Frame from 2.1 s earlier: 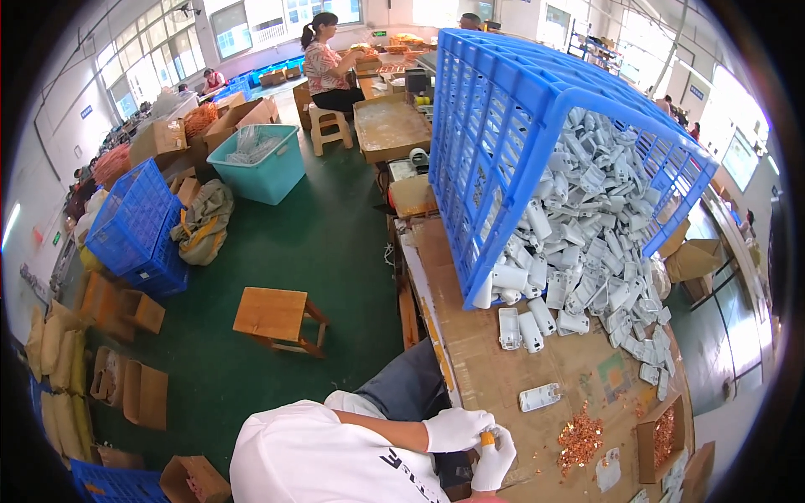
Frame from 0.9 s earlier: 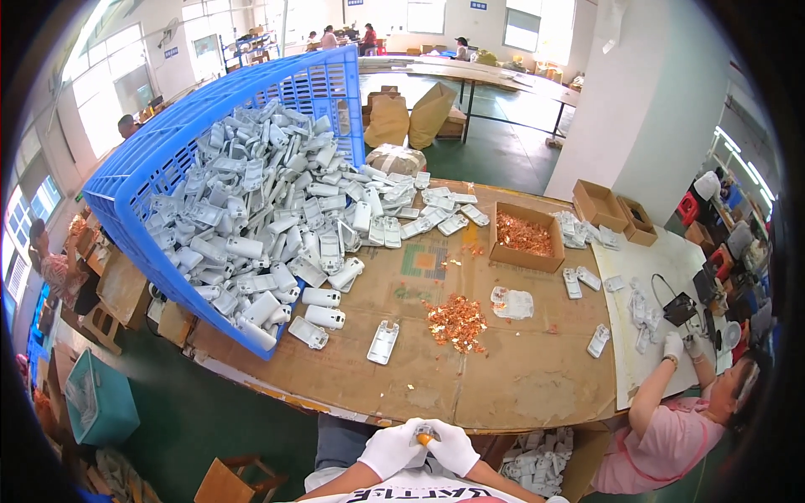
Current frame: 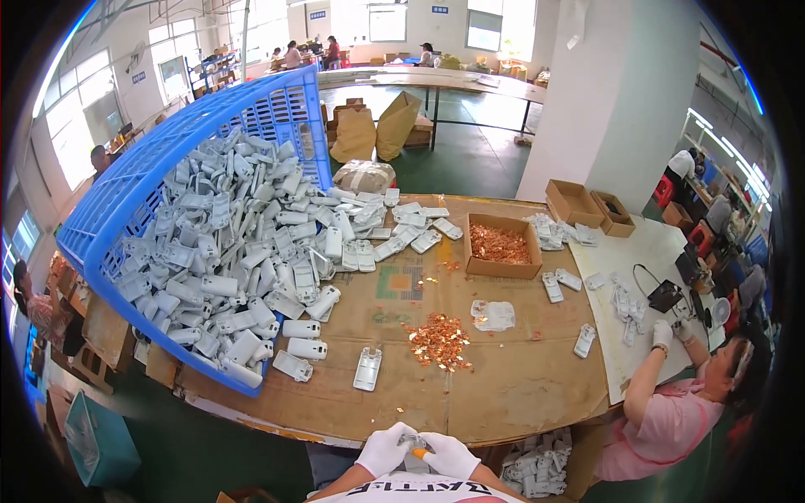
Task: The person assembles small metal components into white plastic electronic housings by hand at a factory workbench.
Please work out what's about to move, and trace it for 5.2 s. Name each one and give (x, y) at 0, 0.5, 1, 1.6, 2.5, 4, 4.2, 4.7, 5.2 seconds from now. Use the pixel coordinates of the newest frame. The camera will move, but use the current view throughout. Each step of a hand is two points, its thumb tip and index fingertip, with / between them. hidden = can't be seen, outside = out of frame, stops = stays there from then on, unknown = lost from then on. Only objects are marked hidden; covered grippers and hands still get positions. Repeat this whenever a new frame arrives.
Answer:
orange-handled screwdriver: (420, 453) (416, 442) (457, 390) (490, 341) (496, 330) (357, 354) (362, 353) (368, 354) (357, 351)
white plastic housing: (414, 446) (414, 423) (523, 335) (570, 318) stops
white plastic housing: (307, 348) (307, 348) (307, 348) (303, 348) (317, 334) (353, 347) (356, 345) (363, 347) (347, 337)
left hand: (412, 441)/(411, 435) (408, 419)/(410, 412) (369, 377)/(364, 352) (302, 358)/(296, 339) (327, 342)/(322, 336) (351, 361)/(349, 347) (350, 353)/(349, 343) (357, 348)/(355, 341) (349, 339)/(344, 336)
right hand: (418, 452)/(414, 441) (410, 440)/(431, 408) (532, 352)/(541, 342) (487, 340)/(496, 336) (500, 334)/(501, 331) (358, 353)/(358, 347) (362, 354)/(360, 347) (370, 355)/(365, 342) (362, 350)/(354, 336)

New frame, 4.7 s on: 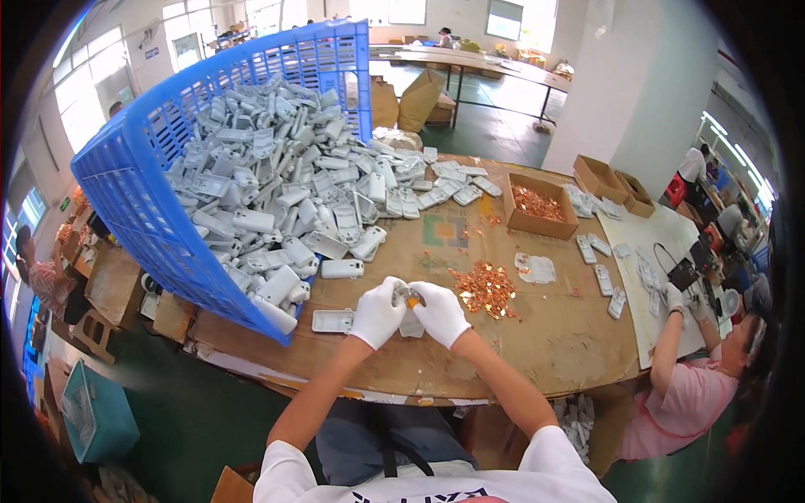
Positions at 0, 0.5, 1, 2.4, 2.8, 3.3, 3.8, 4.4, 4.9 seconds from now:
orange-handled screwdriver: (413, 302) (403, 297) (415, 315) hidden hidden hidden (432, 332) (577, 283) (504, 294)
white plastic housing: (406, 296) (390, 285) (388, 300) (390, 304) (387, 300) (391, 303) (404, 309) (590, 277) (607, 287)
white plastic housing: (332, 321) (332, 321) (332, 321) (332, 321) (332, 321) (332, 321) (332, 321) (337, 315) (365, 310)
left hand: (401, 295)/(399, 288) (394, 286)/(387, 282) (406, 309)/(401, 279) (407, 313)/(406, 277) (409, 313)/(402, 278) (405, 316)/(400, 284) (420, 318)/(414, 289) (343, 331)/(339, 300) (364, 320)/(368, 298)
right hand: (415, 302)/(409, 289) (408, 296)/(401, 280) (416, 316)/(409, 295) (418, 321)/(410, 303) (415, 318)/(408, 300) (418, 330)/(405, 308) (431, 330)/(424, 309) (577, 283)/(584, 275) (506, 296)/(503, 291)

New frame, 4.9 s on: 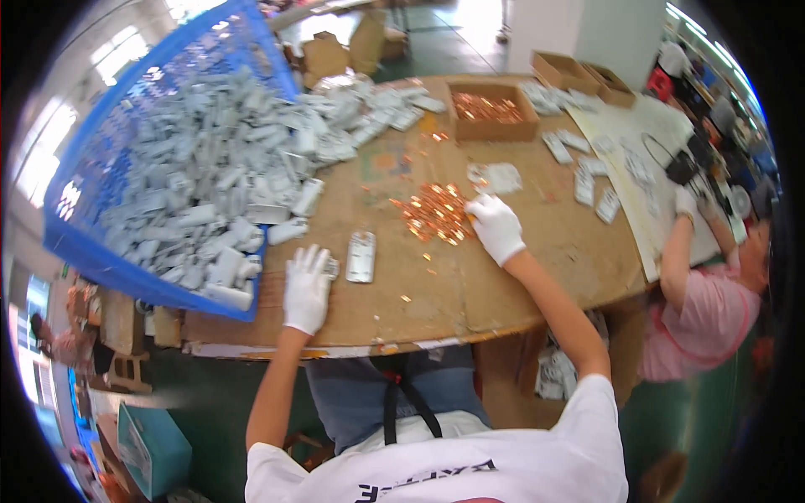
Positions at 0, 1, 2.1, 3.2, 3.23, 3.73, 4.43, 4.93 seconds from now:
orange-handled screwdriver: (472, 216) (487, 220) (376, 288) (385, 286) (385, 288) (399, 276) (404, 282) (409, 282)
white plastic housing: (322, 267) (314, 254) (335, 292) (347, 288) (347, 289) (363, 277) (361, 275) (369, 272)
left hand: (325, 276)/(325, 253) (344, 252)/(320, 229) (367, 292)/(360, 271) (378, 291)/(370, 275) (379, 292)/(371, 275) (389, 277)/(389, 263) (385, 266)/(384, 256) (391, 268)/(389, 261)
right hand: (474, 219)/(469, 214) (490, 222)/(486, 220) (376, 282)/(373, 268) (381, 281)/(379, 272) (382, 282)/(380, 274) (405, 279)/(389, 262) (403, 281)/(394, 260) (408, 282)/(400, 260)

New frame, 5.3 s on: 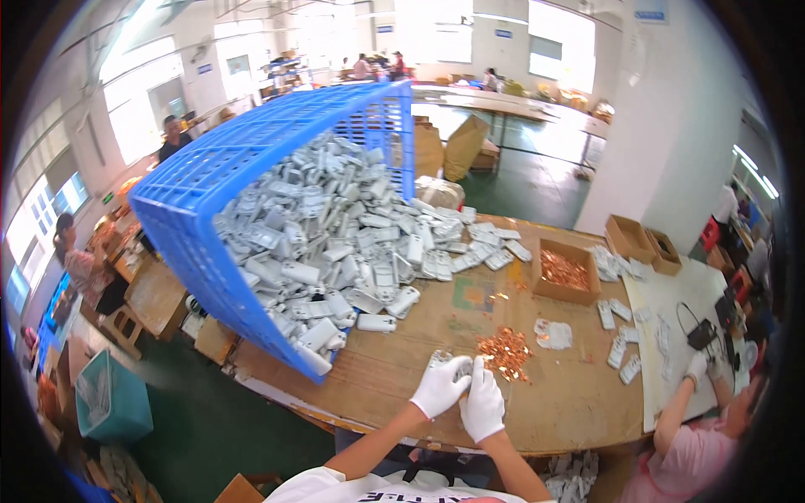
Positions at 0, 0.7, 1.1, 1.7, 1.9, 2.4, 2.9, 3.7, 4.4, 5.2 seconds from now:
orange-handled screwdriver: (498, 376) (551, 343) (528, 334) (536, 346) (536, 344) (540, 345) (538, 340) (447, 380) (452, 389) (455, 399)
white plastic housing: (464, 371) (614, 335) stops
white plastic housing: (376, 322) (372, 320) (367, 325) (395, 350) (405, 359) (418, 365) (430, 373) (436, 379) (445, 387) (446, 390)
left hand: (465, 374)/(462, 359) (389, 329)/(381, 308) (375, 338)/(364, 326) (391, 347)/(393, 326) (401, 356)/(399, 334) (415, 367)/(409, 344) (428, 383)/(424, 358) (436, 382)/(431, 364) (443, 395)/(446, 378) (447, 387)/(448, 379)
right hand: (469, 393)/(485, 357) (554, 340)/(555, 331) (533, 336)/(533, 330) (539, 344)/(541, 342) (539, 341)/(539, 339) (541, 346)/(536, 340) (538, 341)/(536, 340) (448, 379)/(447, 372) (450, 388)/(450, 381) (455, 399)/(455, 381)

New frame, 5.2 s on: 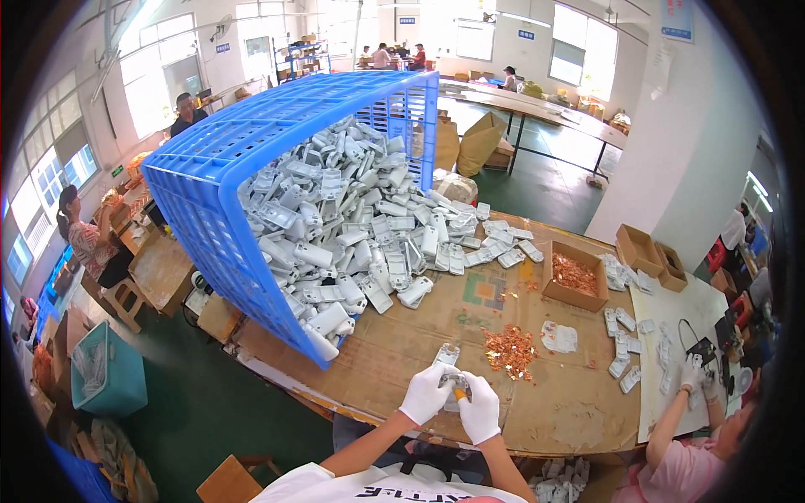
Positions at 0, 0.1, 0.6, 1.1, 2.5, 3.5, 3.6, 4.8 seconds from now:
right hand: (460, 393)/(462, 375) (460, 394)/(461, 375) (461, 391)/(466, 369) (456, 394)/(453, 380) (460, 403)/(457, 393) stops

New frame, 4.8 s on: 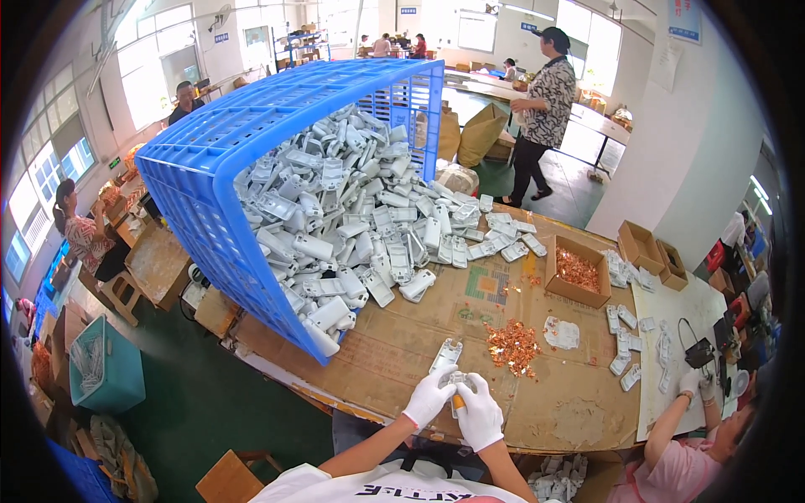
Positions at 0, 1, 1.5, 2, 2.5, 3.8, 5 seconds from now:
orange-handled screwdriver: (458, 401) (513, 370) (534, 356) (538, 359) (492, 373) (453, 443) (449, 443)
white plastic housing: (458, 384) (604, 313) (605, 338) stops
white plastic housing: (377, 288) (369, 291) (405, 327) (406, 332) (465, 366) (441, 447) (443, 435)
left hand: (452, 388)/(457, 371) (392, 308)/(382, 297) (407, 344)/(413, 331) (396, 331)/(400, 314) (461, 373)/(465, 350) (446, 438)/(447, 430) (441, 428)/(442, 420)
right hand: (460, 403)/(458, 390) (593, 324)/(600, 312) (536, 356)/(534, 352) (542, 361)/(539, 358) (492, 370)/(494, 366) (450, 438)/(449, 426) (452, 442)/(453, 423)

